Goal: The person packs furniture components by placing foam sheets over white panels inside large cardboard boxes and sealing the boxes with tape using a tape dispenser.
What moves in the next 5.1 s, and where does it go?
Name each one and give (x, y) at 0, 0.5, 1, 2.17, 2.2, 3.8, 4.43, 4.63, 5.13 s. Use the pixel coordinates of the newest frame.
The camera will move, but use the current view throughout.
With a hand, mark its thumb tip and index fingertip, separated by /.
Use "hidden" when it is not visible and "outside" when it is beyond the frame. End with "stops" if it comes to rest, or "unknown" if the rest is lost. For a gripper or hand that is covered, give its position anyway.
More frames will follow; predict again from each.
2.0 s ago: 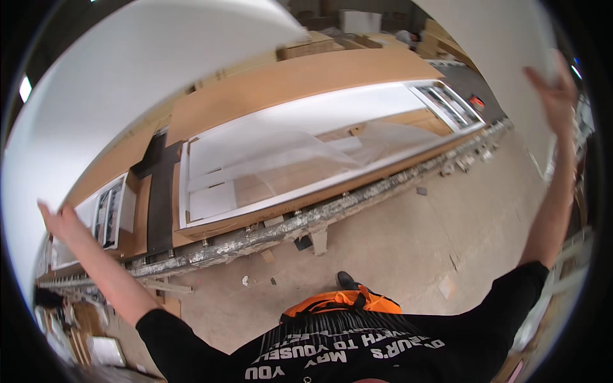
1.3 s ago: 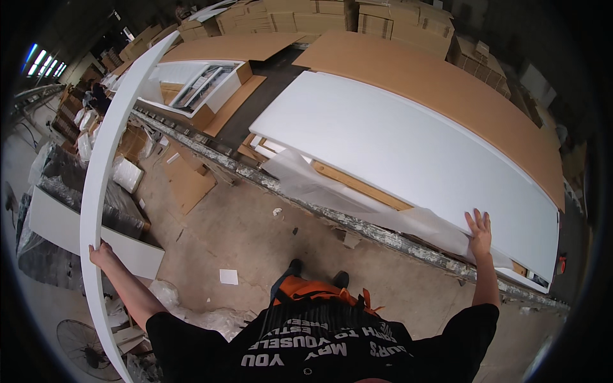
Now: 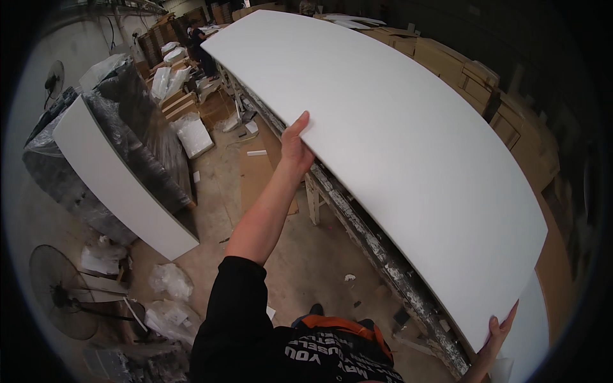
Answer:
white foam sheet: (527, 335) (527, 335) (527, 335) (527, 335) (527, 335) (527, 335) (508, 363) (507, 367) (508, 371)
white foam sheet: (402, 158) (339, 78) (332, 87) (384, 119) stops
long printed cardboard box: (541, 311) (541, 311) (541, 311) (541, 311) (541, 311) (541, 311) (541, 311) (502, 348) (512, 369)
thin translucent foam wrap: (500, 369) (500, 369) (500, 369) (500, 369) (500, 369) (493, 382) hidden hidden hidden
left hand: (307, 113)/(318, 111) (237, 246)/(230, 243) (235, 292)/(234, 292) (324, 273)/(325, 268) (331, 285)/(334, 280) (468, 382)/(493, 365) outside stops
right hand: (497, 314)/(515, 295) (405, 150)/(426, 147) (406, 163)/(427, 163) outside outside unknown

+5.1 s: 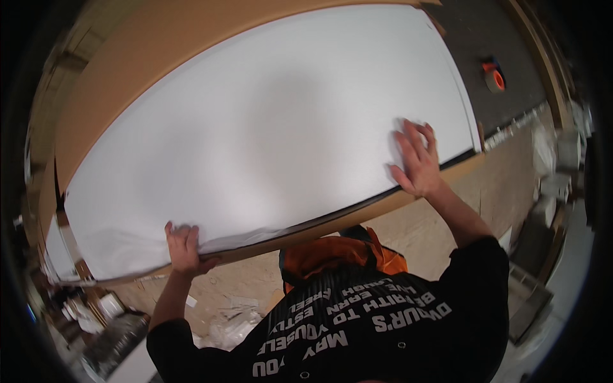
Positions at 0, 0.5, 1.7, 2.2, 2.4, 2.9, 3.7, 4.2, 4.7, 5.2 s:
white foam sheet: (263, 134) (207, 146) (279, 86) stops
long printed cardboard box: (259, 129) (140, 207) (107, 200) (244, 137) (284, 105) (352, 89) (333, 55) (303, 48) (315, 103) (410, 116)
thin translucent foam wrap: (216, 239) (128, 259) (120, 240) (183, 226) (205, 214) (201, 216) (168, 278) stops
left hand: (221, 260)/(195, 228) (232, 244)/(214, 222) (110, 236)/(95, 229) (157, 260)/(129, 257) (238, 244)/(209, 213) (231, 241)/(209, 215) (343, 221)/(332, 191) (343, 228)/(334, 188) (356, 203)/(345, 165) (363, 204)/(342, 161)
right hand: (395, 167)/(402, 137) (248, 242)/(223, 212) (281, 236)/(256, 206) (269, 239)/(237, 206) (260, 237)/(230, 210) (427, 190)/(432, 142) (447, 47)/(454, 28) outside (487, 92)/(483, 84) (455, 168)/(473, 140)

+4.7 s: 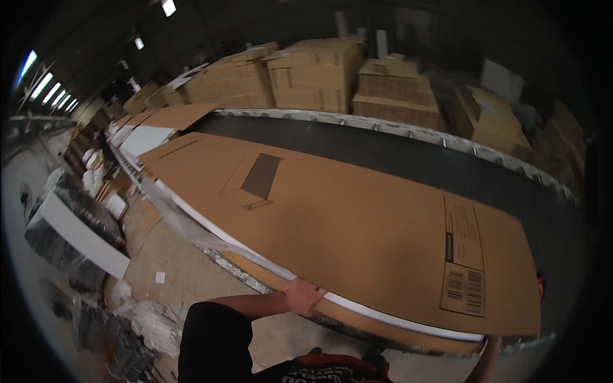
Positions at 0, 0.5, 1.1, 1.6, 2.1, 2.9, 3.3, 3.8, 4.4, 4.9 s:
long printed cardboard box: (345, 235) (370, 233) (355, 223) (367, 224) (356, 230) (343, 248) (350, 256) (349, 238) stops
orange and blue tape dispenser: (540, 285) (540, 285) (540, 285) (540, 285) (540, 285) (540, 285) (532, 296) (505, 357) (478, 371) (466, 380)
left hand: (321, 315)/(334, 286) (324, 319)/(334, 280) (347, 324)/(381, 294) (347, 322)/(379, 294) (431, 174)/(420, 169) (412, 354)/(441, 335) (419, 352)/(445, 339) (436, 346)/(469, 336) stops
right hand: (503, 295)/(507, 287) (422, 348)/(453, 329) (420, 342)/(439, 328) (464, 333)/(471, 330) (464, 344)/(464, 338) (514, 343)/(514, 342) (537, 302)/(538, 300) (501, 364)/(517, 346) outside/(481, 368) (470, 375)/(475, 363)

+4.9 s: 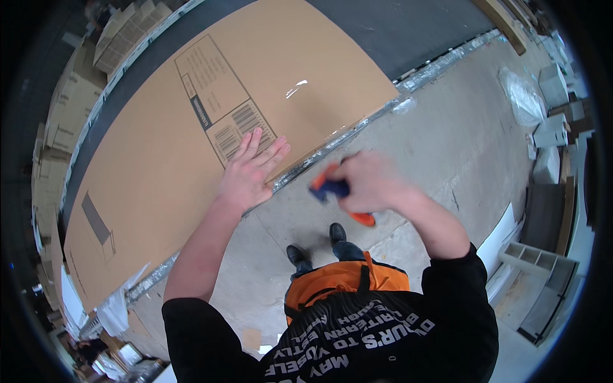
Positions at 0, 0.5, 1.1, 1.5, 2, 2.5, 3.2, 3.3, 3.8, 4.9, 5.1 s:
long printed cardboard box: (187, 148) (187, 148) (187, 148) (187, 148) (187, 148) (130, 219) (113, 237) (113, 237) (109, 242) (96, 257) (98, 255)
thin translucent foam wrap: (115, 309) (115, 309) (115, 309) (115, 309) (113, 300) (113, 305) (121, 288) (120, 282) hidden (129, 280) (134, 281)
orange and blue tape dispenser: (340, 191) (298, 41) (280, 83) stops
left hand: (268, 182)/(288, 146) (272, 184)/(295, 149) (211, 253)/(194, 244) (150, 276)/(137, 274) (137, 290)/(125, 290) (125, 295)/(115, 291) (117, 272)/(116, 269) (116, 267)/(114, 264) (121, 268)/(116, 263) (122, 297)/(110, 281) (123, 296)/(112, 281)
right hand: (340, 180)/(331, 162) (308, 36)/(316, 14) (301, 145)/(310, 114) (190, 266)/(169, 256) (188, 262)/(171, 244) (163, 259)/(155, 240) (159, 266)/(156, 247) (155, 265)/(148, 252) (132, 287)/(129, 266) (149, 294)/(137, 287) (151, 289)/(140, 283)

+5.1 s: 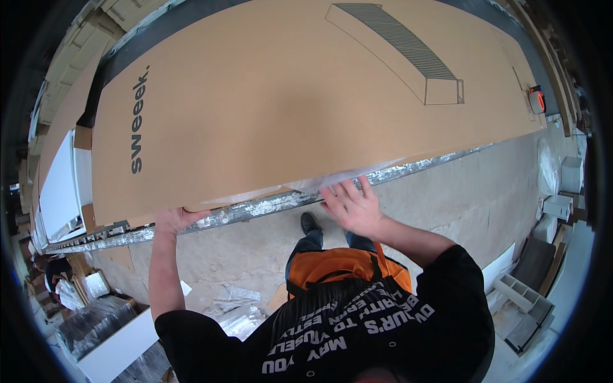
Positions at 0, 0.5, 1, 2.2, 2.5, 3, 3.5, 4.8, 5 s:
long printed cardboard box: (316, 101) (319, 108) (325, 102) (361, 81) (375, 68) (424, 70) (445, 76) (351, 75) (351, 75)
thin translucent foam wrap: (326, 180) (350, 175) (376, 168) stops
left hand: (210, 214)/(192, 182) (212, 214)/(194, 183) (218, 214)/(198, 179) (290, 202)/(280, 200) (447, 146)/(465, 97) (445, 141)/(465, 108) (483, 137)/(490, 104) (496, 134)/(506, 115) (496, 135)/(507, 116)
right hand: (330, 203)/(325, 187) (349, 175)/(351, 150) (377, 192)/(385, 179) (407, 161)/(412, 146) (398, 164)/(400, 151) (498, 149)/(506, 138) (513, 121)/(511, 118) (536, 97)/(531, 82) (529, 109)/(523, 101)

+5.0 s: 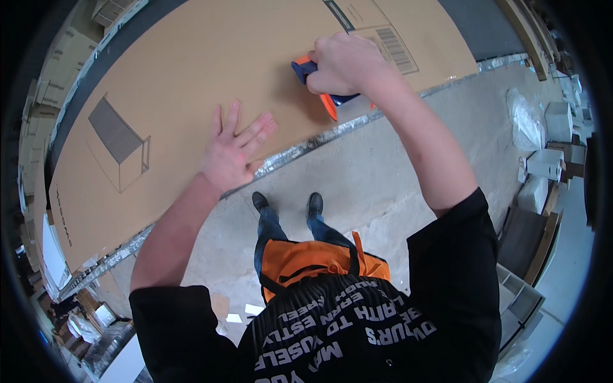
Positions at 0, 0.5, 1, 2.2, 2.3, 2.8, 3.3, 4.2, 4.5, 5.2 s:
long printed cardboard box: (196, 101) (196, 101) (196, 101) (196, 101) (196, 101) (196, 101) (196, 101) (91, 202) stops
orange and blue tape dispenser: (324, 84) (347, 133) (374, 200) (210, 206) (214, 202) (179, 231) (114, 155) stops
left hand: (260, 165)/(273, 123) (259, 160)/(271, 118) (220, 177)/(202, 127) (190, 194)/(180, 165) (197, 189)/(182, 158) (234, 163)/(211, 138) (130, 259)/(113, 259) (121, 240)/(107, 225) (113, 248)/(101, 238) (112, 249)/(96, 242)
right hand: (326, 84)/(323, 68) (349, 163)/(350, 146) (373, 205)/(372, 180) (232, 224)/(234, 196) (231, 213)/(235, 186) (230, 216)/(213, 173) (147, 184)/(138, 166) (115, 234)/(100, 229) (118, 228)/(106, 226) (126, 237)/(113, 225)

